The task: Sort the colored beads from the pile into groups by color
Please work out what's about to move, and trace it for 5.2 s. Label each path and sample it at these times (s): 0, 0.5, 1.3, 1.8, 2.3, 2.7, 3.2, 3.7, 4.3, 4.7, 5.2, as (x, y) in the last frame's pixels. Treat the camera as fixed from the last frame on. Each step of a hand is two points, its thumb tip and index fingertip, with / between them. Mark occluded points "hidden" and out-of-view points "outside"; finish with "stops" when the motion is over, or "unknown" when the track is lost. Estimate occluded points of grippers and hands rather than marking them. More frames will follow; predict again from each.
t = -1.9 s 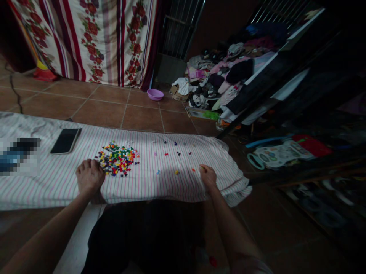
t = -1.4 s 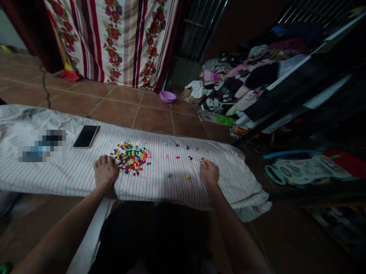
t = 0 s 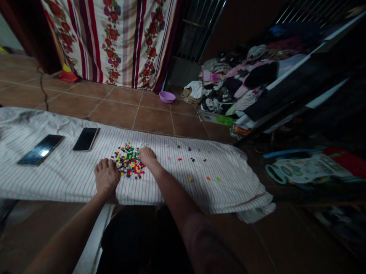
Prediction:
dark green bead: hidden hidden (141, 153) (181, 156) (217, 166) (214, 161) stops
right hand: (141, 156)/(141, 154) (140, 157)/(139, 155) (140, 155)/(139, 153) (181, 159)/(178, 157) (220, 169)/(216, 167) (217, 165)/(212, 163) (215, 164)/(211, 162) (215, 164)/(211, 162) (216, 165)/(213, 163) (217, 166)/(213, 163) (220, 164)/(215, 162)

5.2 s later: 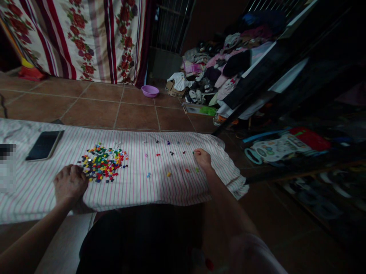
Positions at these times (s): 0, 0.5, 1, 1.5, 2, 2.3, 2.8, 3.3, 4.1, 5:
right hand: (198, 154)/(194, 152) (167, 175)/(164, 176) (163, 178)/(160, 177) (165, 177)/(161, 174) (187, 171)/(184, 168) (180, 172)/(178, 173) (181, 172)/(178, 170) (186, 170)/(184, 168) (197, 170)/(193, 170) (198, 168)/(195, 168)

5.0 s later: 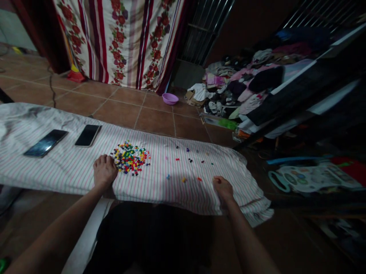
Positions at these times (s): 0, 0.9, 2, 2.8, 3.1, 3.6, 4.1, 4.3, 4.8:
right hand: (217, 181)/(213, 179) (215, 181)/(212, 180) (217, 190)/(212, 186) (165, 178)/(160, 176) (147, 173)/(143, 173) (135, 165)/(132, 165) (130, 163)/(128, 163) stops

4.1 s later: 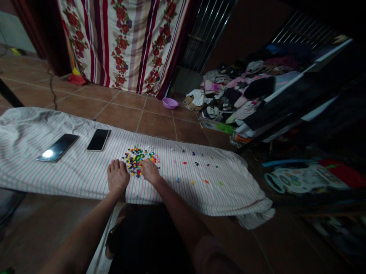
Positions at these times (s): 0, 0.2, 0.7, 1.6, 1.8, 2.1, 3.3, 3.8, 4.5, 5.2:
yellow bead: hidden hidden (140, 162) (169, 165) (186, 169) (191, 178) (190, 181) (190, 181) (190, 182) (193, 185)
right hand: (141, 167)/(138, 167) (141, 166)/(139, 166) (142, 166)/(140, 167) (169, 167)/(167, 165) (188, 173)/(184, 170) (194, 182)/(189, 179) (191, 184)/(187, 181) (191, 183)/(188, 183) (191, 183)/(187, 183) (174, 179)/(170, 177)

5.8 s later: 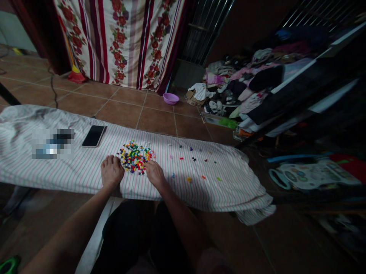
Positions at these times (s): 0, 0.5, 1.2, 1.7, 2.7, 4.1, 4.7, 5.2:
beige bead: hidden hidden hidden (145, 161) (174, 157) (201, 151) stops
right hand: (146, 167)/(142, 166) (144, 165)/(142, 166) (144, 165)/(143, 165) (145, 164)/(144, 165) (176, 160)/(173, 157) (204, 153)/(202, 151) (205, 153)/(202, 151) (185, 151)/(182, 150)

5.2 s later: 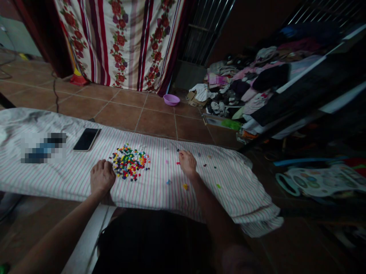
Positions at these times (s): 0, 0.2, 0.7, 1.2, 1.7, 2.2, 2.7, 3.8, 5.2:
black bead: hidden hidden hidden hidden hidden (149, 163) (167, 166) (191, 161) (188, 164)
right hand: (182, 155)/(179, 154) (164, 160)/(160, 160) (138, 170)/(136, 170) (139, 169)/(137, 168) (137, 168)/(137, 167) (151, 168)/(148, 166) (167, 169)/(166, 167) (193, 168)/(190, 161) (191, 167)/(187, 163)

